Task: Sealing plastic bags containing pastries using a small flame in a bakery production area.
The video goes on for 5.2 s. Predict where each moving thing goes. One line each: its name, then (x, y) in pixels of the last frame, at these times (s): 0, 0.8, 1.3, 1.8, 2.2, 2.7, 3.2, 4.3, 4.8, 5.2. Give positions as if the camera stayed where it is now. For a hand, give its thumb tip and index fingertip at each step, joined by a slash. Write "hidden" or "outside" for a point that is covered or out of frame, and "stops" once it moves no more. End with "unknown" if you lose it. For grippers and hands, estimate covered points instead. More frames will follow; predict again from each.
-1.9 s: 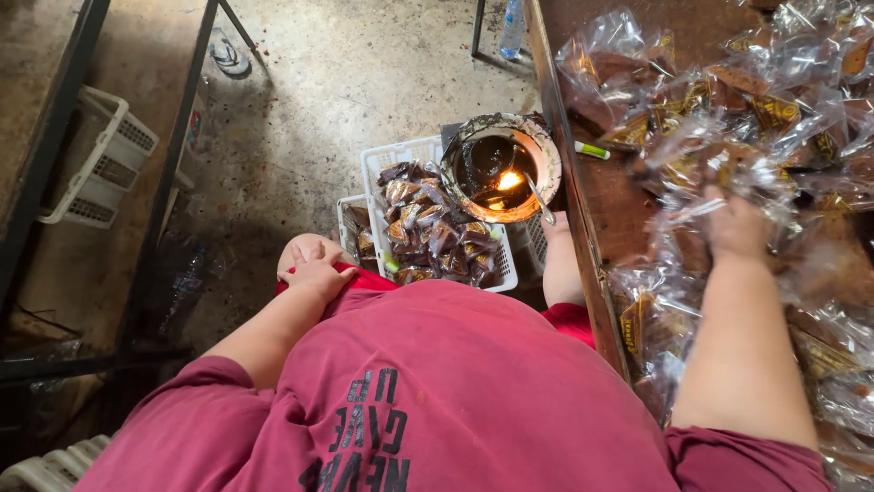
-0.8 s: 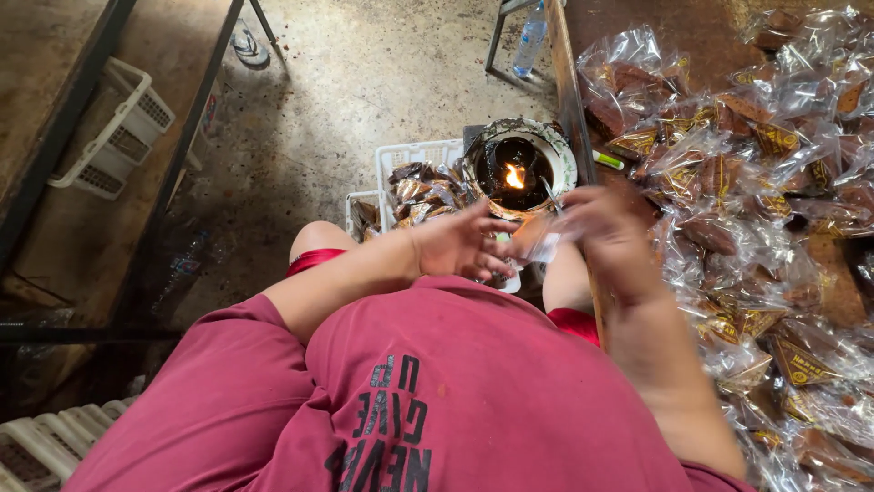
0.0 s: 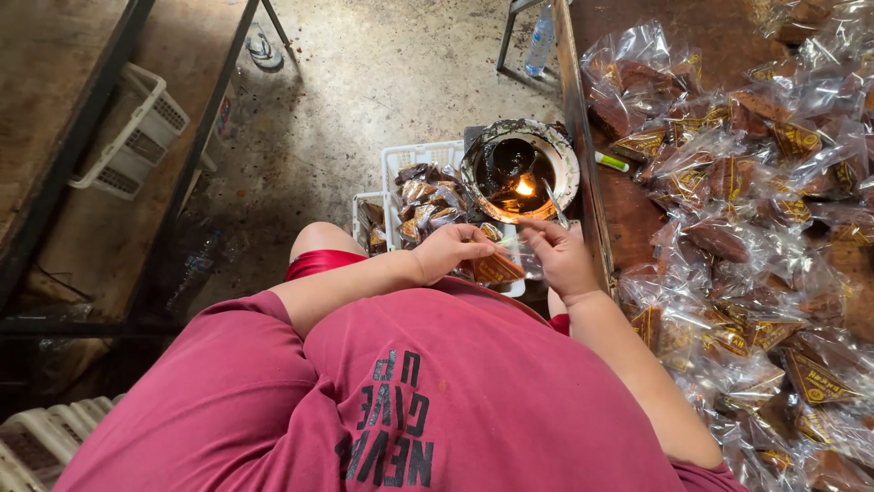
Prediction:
triangular brown pastry in clear bag: (498, 265) (501, 257) (504, 212) (501, 242) (461, 235) hidden hidden hidden hidden hidden
triangular brown pastry in clear bag: (680, 257) (680, 257) (680, 257) (680, 257) (680, 257) (627, 226) (501, 256) (506, 254) (502, 216) (509, 244)
left hand: (500, 251)/(498, 248) (506, 281)/(503, 248) (502, 219)/(506, 235) (496, 243)/(493, 218) (463, 220)/(442, 208) (458, 212)/(464, 203) (503, 262)/(504, 237) (508, 277)/(504, 254) (504, 226)/(500, 239) (506, 266)/(508, 246)
right hand: (517, 232)/(512, 218) (517, 244)/(509, 237) (574, 213)/(568, 209) (528, 225)/(528, 230) (568, 220)/(575, 208) (638, 206)/(636, 203) (518, 250)/(545, 193) (533, 229)/(523, 226) (569, 209)/(561, 206) (533, 221)/(531, 225)

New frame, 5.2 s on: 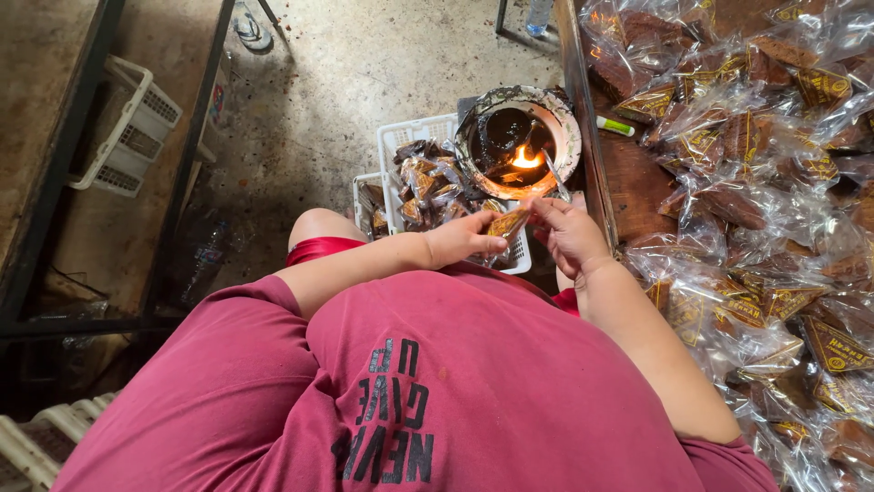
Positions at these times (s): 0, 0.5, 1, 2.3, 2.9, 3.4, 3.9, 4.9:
triangular brown pastry in clear bag: (508, 223) (493, 225) (486, 228) (493, 192) (494, 222) (467, 237) (433, 192) hidden
triangular brown pastry in clear bag: (735, 208) (735, 208) (735, 208) (735, 208) (735, 208) (735, 208) (737, 208) (479, 223)
left hand: (507, 245)/(508, 223) (494, 235)/(495, 195) (494, 234)/(488, 218) (491, 211)/(496, 217) (495, 232)/(491, 194) (470, 223)/(457, 208) (439, 207)/(425, 180) (476, 226)/(477, 196)
right hand: (532, 197)/(531, 201) (526, 204)/(533, 204) (505, 236)/(510, 235) (577, 184)/(565, 180) (512, 227)/(513, 234) (599, 180)/(608, 179) (711, 194)/(743, 183) (525, 208)/(531, 215)

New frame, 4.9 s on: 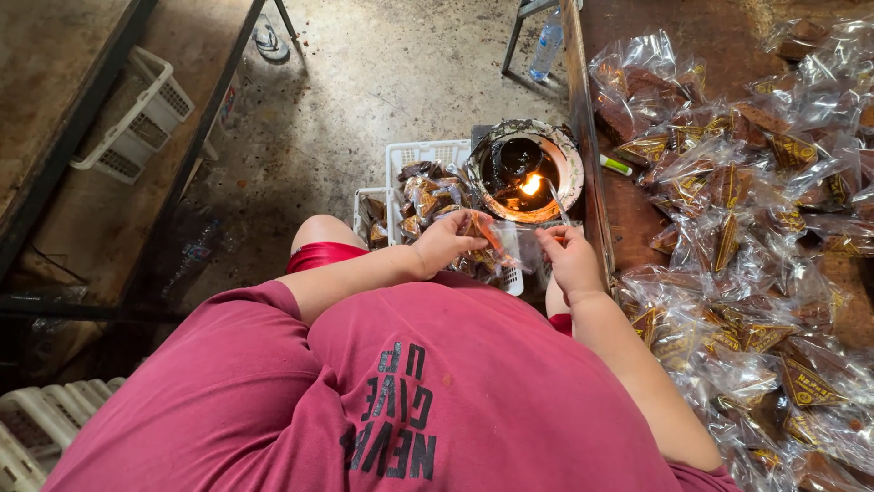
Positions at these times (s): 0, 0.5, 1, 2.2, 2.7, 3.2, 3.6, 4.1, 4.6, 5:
triangular brown pastry in clear bag: (489, 241) (484, 241) (493, 256) (502, 255) (502, 255) (504, 250) (511, 224) (515, 235) (504, 256) (471, 240)
left hand: (484, 244)/(486, 216) (483, 235)/(481, 222) (482, 242)/(479, 242) (501, 284)/(503, 250) (499, 271)/(501, 258) (506, 271)/(510, 252) (513, 238)/(509, 243) (516, 245)/(514, 243) (506, 262)/(513, 224) (477, 224)/(452, 207)
right hand: (532, 232)/(536, 240) (523, 240)/(525, 232) (537, 233)/(575, 193) (552, 221)/(543, 226) (579, 213)/(572, 209) (536, 223)/(525, 224) (591, 214)/(583, 211) (557, 218)/(549, 218) (507, 251)/(515, 269) (625, 223)/(649, 213)

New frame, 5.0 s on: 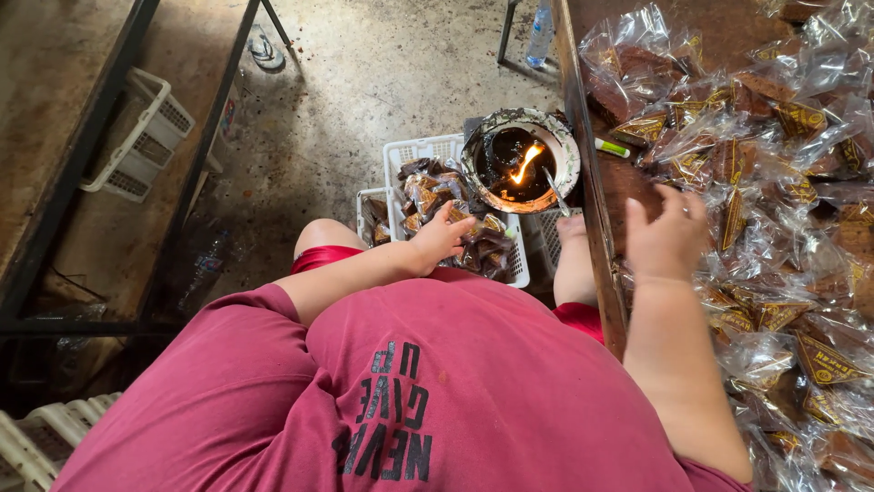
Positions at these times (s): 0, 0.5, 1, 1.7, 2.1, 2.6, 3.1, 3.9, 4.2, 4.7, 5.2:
triangular brown pastry in clear bag: (709, 221) (711, 205) (490, 243) (493, 250) (502, 252) (506, 247) (507, 226) (511, 235) (505, 239) (478, 243) hidden
triangular brown pastry in clear bag: (676, 220) (676, 220) (676, 220) (676, 220) (676, 220) (676, 220) (676, 220) (676, 220) (676, 220) (676, 220) (646, 223)
left hand: (475, 219)/(451, 202) (476, 230)/(476, 220) (494, 244)/(494, 231) (496, 246)/(496, 235) (494, 248)/(499, 225) (510, 270)/(509, 239) (506, 243)/(503, 241) (512, 256)/(511, 239) (502, 256)/(502, 223) (483, 235)/(470, 215) (479, 229)/(476, 211)
right hand: (627, 207)/(652, 195) (695, 218)/(722, 205) (525, 246)/(521, 244) (522, 229)/(520, 213) (521, 233)/(519, 243) (519, 228)/(510, 223) (534, 214)/(519, 222) (531, 216)/(529, 220) (525, 225)/(527, 233) (609, 201)/(612, 199) (629, 227)/(650, 216)

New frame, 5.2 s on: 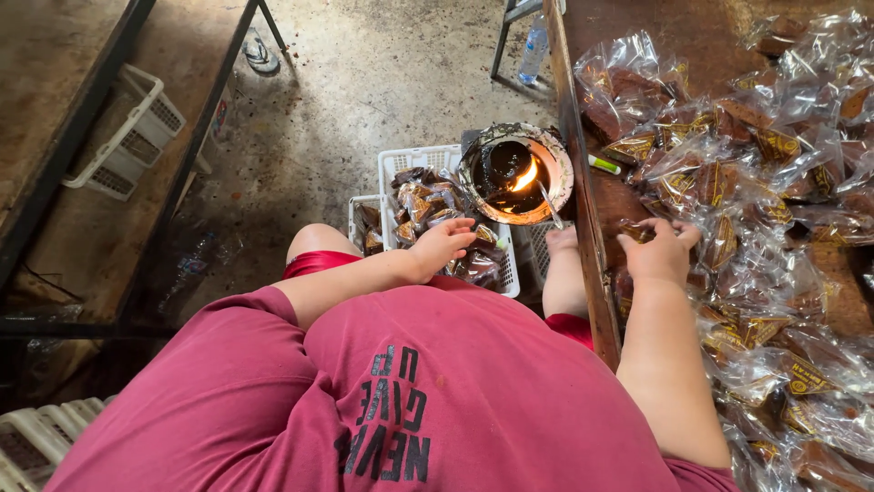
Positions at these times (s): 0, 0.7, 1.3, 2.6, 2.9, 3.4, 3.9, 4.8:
triangular brown pastry in clear bag: (639, 234) (488, 247) (483, 255) (496, 219) (505, 247) (466, 242) (448, 236) hidden
left hand: (476, 235)/(472, 218) (489, 252)/(491, 228) (483, 234)/(478, 236) (499, 221)/(502, 239) (507, 259)/(505, 246) (474, 227)/(462, 217) (432, 222)/(422, 204) (441, 245)/(436, 239)
right hand: (621, 238)/(641, 228) (521, 240)/(530, 219) (502, 253)/(504, 249) (556, 216)/(551, 210) (529, 226)/(530, 226) (518, 237)/(521, 250) (569, 220)/(569, 219) (586, 243)/(609, 228)

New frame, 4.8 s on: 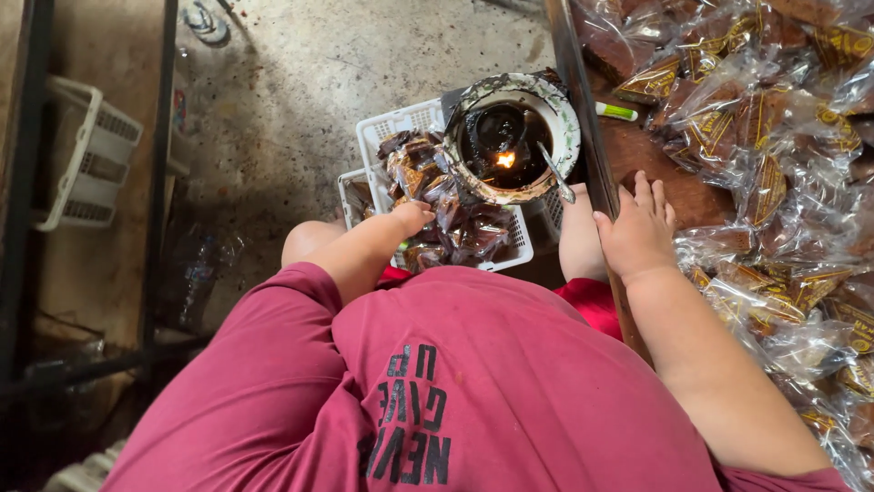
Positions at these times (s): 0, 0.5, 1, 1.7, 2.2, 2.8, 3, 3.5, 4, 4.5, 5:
triangular brown pastry in clear bag: hidden hidden (445, 201) (439, 219) (496, 224) (489, 226) (489, 222) (487, 230) (500, 195) (467, 212) (431, 214)
left hand: (437, 215)/(431, 207) (458, 226)/(453, 211) (442, 190)/(444, 187) (428, 207)/(424, 189) (500, 234)/(480, 186) (490, 213)/(482, 206) (484, 214)/(484, 203) (496, 247)/(493, 235) (455, 197)/(465, 187) (462, 221)/(466, 216) (436, 218)/(424, 199)
right hand: (593, 214)/(620, 190) (595, 217)/(620, 197) (601, 218)/(628, 192) (582, 207)/(626, 158) (502, 225)/(511, 215) (527, 214)/(520, 198) (513, 219)/(514, 220) (488, 222)/(486, 221) (500, 179)/(504, 191) (480, 215)/(483, 221) (649, 246)/(633, 213)

